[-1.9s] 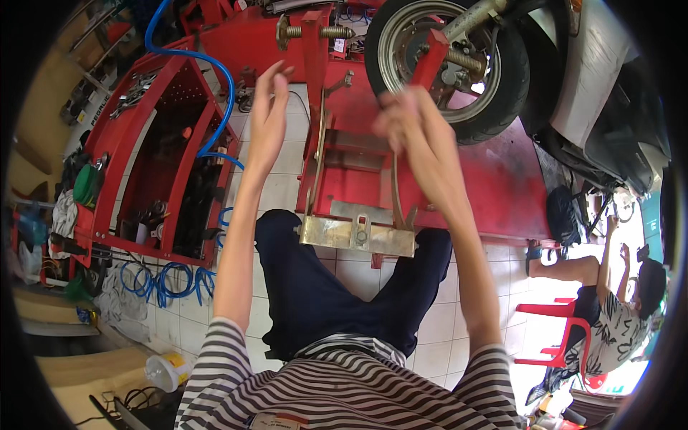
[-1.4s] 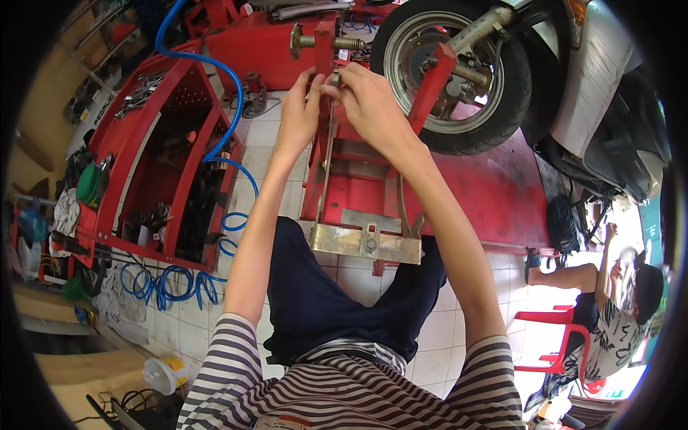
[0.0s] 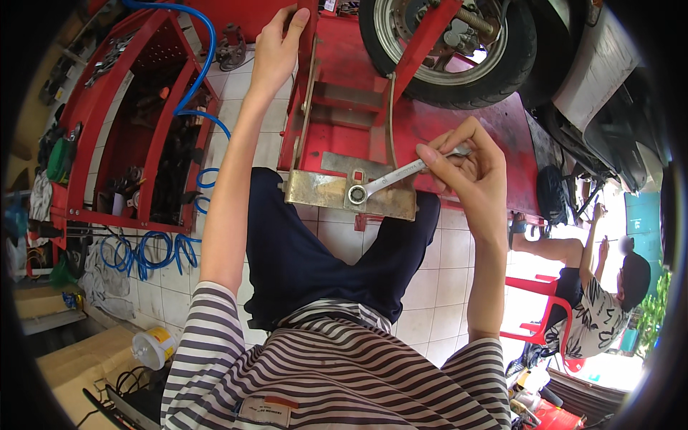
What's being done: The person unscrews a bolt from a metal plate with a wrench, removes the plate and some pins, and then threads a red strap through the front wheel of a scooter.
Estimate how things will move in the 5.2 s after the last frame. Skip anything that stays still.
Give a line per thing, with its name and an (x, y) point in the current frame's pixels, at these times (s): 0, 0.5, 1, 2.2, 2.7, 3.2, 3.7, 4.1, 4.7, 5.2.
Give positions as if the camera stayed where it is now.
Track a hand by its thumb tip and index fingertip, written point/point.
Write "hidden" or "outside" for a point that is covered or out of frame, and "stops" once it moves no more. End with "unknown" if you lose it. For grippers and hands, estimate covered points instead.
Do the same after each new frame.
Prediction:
silver combination wrench: (409, 171) (406, 180) (429, 177) (407, 210) (397, 230) (368, 255) (338, 250) (292, 225) (304, 180) (299, 169)
left hand: (304, 10)/(297, 6) (278, 17)/(276, 10) (349, 209)/(346, 186) (352, 209)/(352, 176) (363, 237)/(340, 200) (359, 314)/(371, 319) (318, 323)/(317, 313) (244, 268)/(228, 217) (224, 154)/(244, 122) (225, 144)/(253, 127)
right hand: (426, 152)/(439, 148) (418, 165)/(434, 169) (476, 144)/(482, 145) (436, 218)/(439, 216) (423, 248)/(443, 239) (370, 274)/(404, 263) (332, 276)/(361, 266) (417, 224)/(437, 202) (294, 165)/(268, 164) (293, 157)/(279, 155)

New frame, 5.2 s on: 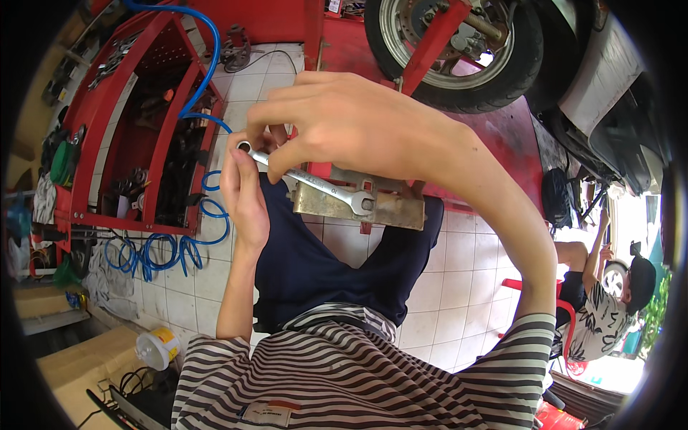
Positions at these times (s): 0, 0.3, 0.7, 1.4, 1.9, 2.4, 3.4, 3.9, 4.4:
silver combination wrench: (305, 177) (297, 190) (314, 253) (399, 238) (422, 216) (399, 163) (305, 180) (301, 223) (341, 252)
left hand: (230, 151)/(258, 134) (231, 179)/(246, 166) (289, 314)/(264, 281) (373, 315)/(347, 289) (375, 217)/(386, 185) (364, 209)/(365, 185) (252, 142)/(249, 170) (256, 217)/(239, 248) (311, 309)/(298, 310)
right hand: (300, 166)/(286, 164) (289, 175)/(264, 145) (356, 323)/(355, 302) (409, 251)/(421, 271) (440, 227)/(452, 221) (416, 151)/(405, 129) (278, 181)/(243, 119) (353, 282)/(358, 280) (321, 291)/(304, 281)

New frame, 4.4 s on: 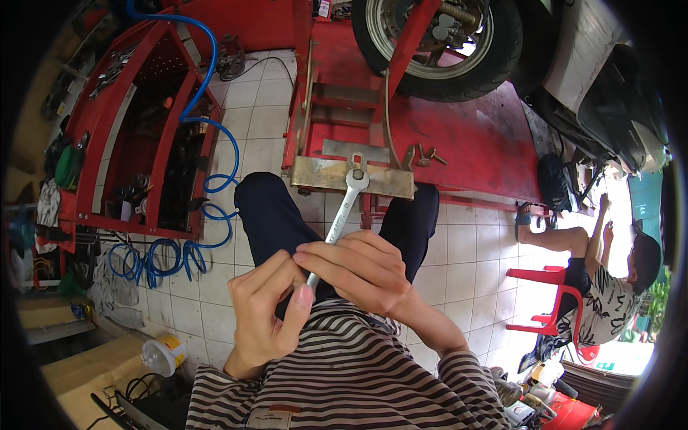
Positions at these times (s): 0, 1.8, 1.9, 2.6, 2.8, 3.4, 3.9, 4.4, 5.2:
silver combination wrench: (337, 228) (367, 133) (365, 131) (340, 173) (332, 188) (382, 234) (409, 182) (379, 133) (341, 187)
hex bolt: (358, 174) (371, 186) (372, 185) (364, 183) stops
left hand: (309, 284)/(297, 289) (356, 203)/(358, 193) (356, 203)/(357, 193) (334, 224)/(325, 189) (336, 238)/(338, 199) (348, 217)/(351, 179) (342, 189)/(341, 175) (348, 190)/(357, 213) (348, 195)/(363, 204)
right hand: (319, 269)/(301, 255) (369, 102)/(359, 69) (364, 100)/(353, 65) (255, 189)/(225, 168) (257, 258)/(234, 235) (380, 286)/(397, 285) (450, 185)/(465, 167) (395, 93)/(390, 70) (242, 184)/(238, 160)

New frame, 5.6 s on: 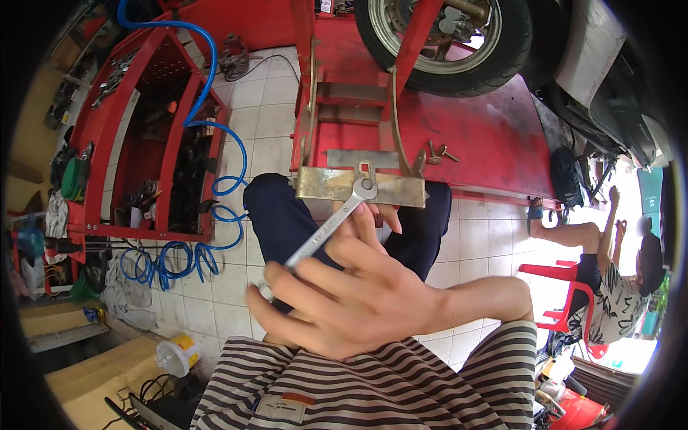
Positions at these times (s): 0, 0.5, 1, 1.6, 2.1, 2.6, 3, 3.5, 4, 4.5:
silver combination wrench: (319, 236) (395, 239) (397, 176) (384, 192) (484, 143) (481, 149) (467, 109) (475, 118) (474, 161) (409, 233)
left hand: (352, 203)/(366, 205) (348, 200)/(362, 208) (353, 197)/(371, 205) (357, 195)/(374, 217) (354, 197)/(368, 207) (355, 195)/(371, 184) (357, 195)/(371, 176) (355, 200)/(370, 186) (358, 195)/(367, 198) (348, 196)/(361, 210)
right hand: (294, 317)/(271, 295) (404, 318)/(414, 307) (418, 165)/(393, 105) (379, 170)/(347, 133) (511, 116)/(469, 69) (376, 192)/(374, 169) (386, 189)/(363, 172) (384, 188)/(371, 169) (470, 225)/(484, 187) (396, 297)/(404, 286)

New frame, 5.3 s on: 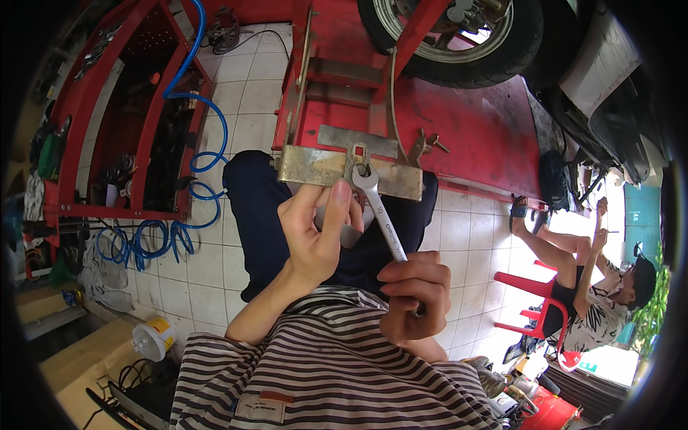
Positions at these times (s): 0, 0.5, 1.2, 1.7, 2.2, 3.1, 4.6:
silver combination wrench: (387, 229) (383, 240) (363, 244) (363, 242) (394, 230) (415, 161) (341, 236)
left hand: (341, 181)/(346, 208) (339, 180)/(347, 198) (322, 184)/(342, 199) (334, 180)/(346, 192) (339, 180)/(349, 199) (339, 183)/(346, 198) (343, 187)/(351, 188)
right hand: (382, 283)/(383, 281) (375, 304)/(364, 290) (332, 305)/(330, 287) (334, 304)/(321, 292) (413, 274)/(405, 264) (469, 143)/(469, 121) (328, 318)/(313, 308)

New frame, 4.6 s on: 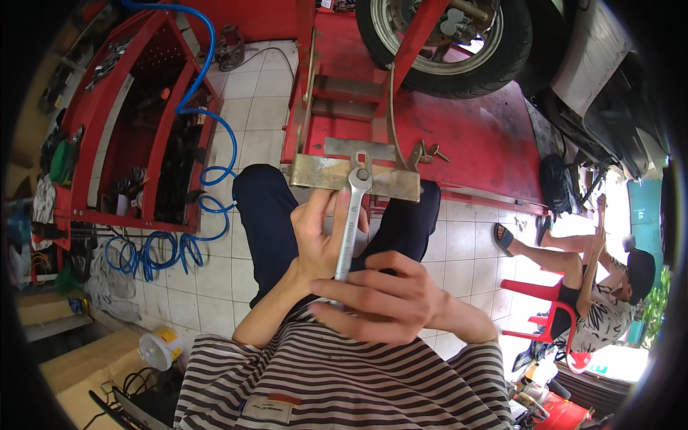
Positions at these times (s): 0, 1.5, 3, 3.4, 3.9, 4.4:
silver combination wrench: (348, 236) (348, 174) (423, 155) (413, 158) (380, 134) (333, 128)
left hand: (349, 193)/(356, 195) (325, 192)/(332, 189) (350, 192)/(357, 199) (348, 190)/(357, 198) (342, 191)/(353, 195) (340, 191)/(350, 194)
right hand: (336, 313)/(323, 302) (245, 216)/(236, 195) (467, 126)/(464, 110) (458, 134)/(453, 120) (402, 87)/(392, 80) (305, 107)/(306, 74)

